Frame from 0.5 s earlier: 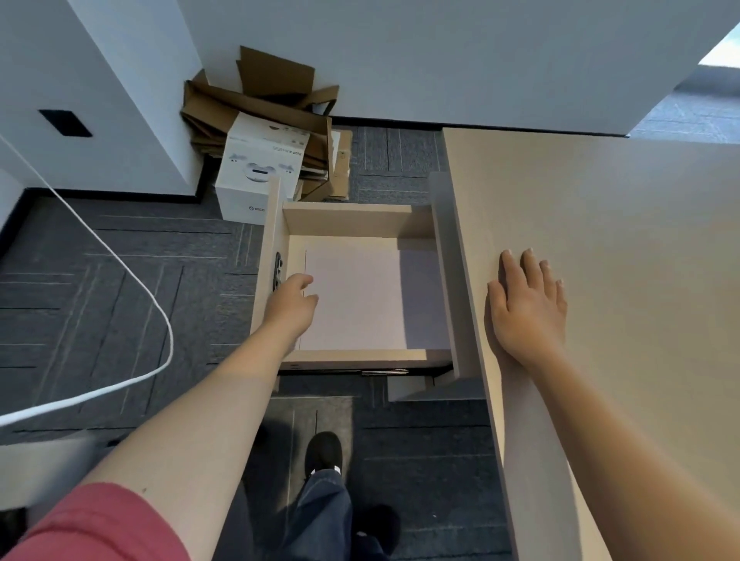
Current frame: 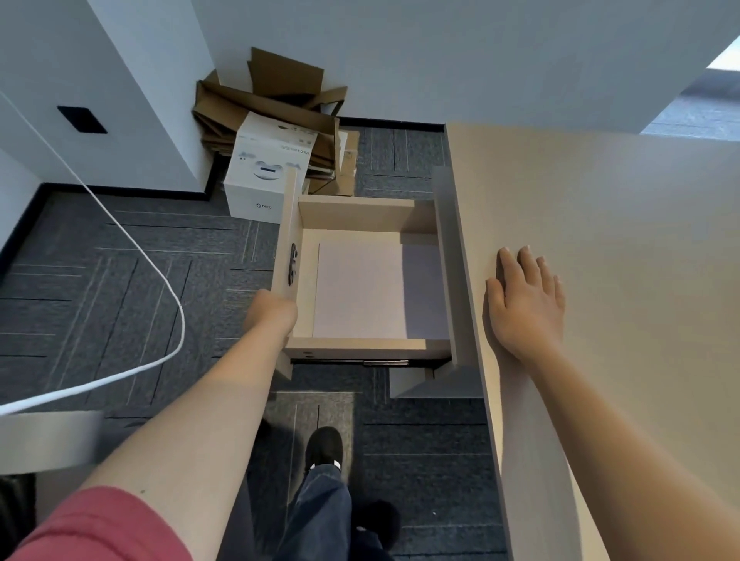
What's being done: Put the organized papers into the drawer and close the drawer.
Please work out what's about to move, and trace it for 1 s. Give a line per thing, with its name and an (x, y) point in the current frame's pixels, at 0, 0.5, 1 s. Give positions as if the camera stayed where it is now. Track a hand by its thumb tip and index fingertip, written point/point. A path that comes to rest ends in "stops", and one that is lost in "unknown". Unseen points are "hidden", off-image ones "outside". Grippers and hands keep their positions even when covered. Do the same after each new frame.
light wooden drawer: (361, 275) (415, 279) (437, 279)
left hand: (276, 310)/(272, 303) (398, 298)/(398, 299) (447, 293)/(454, 310)

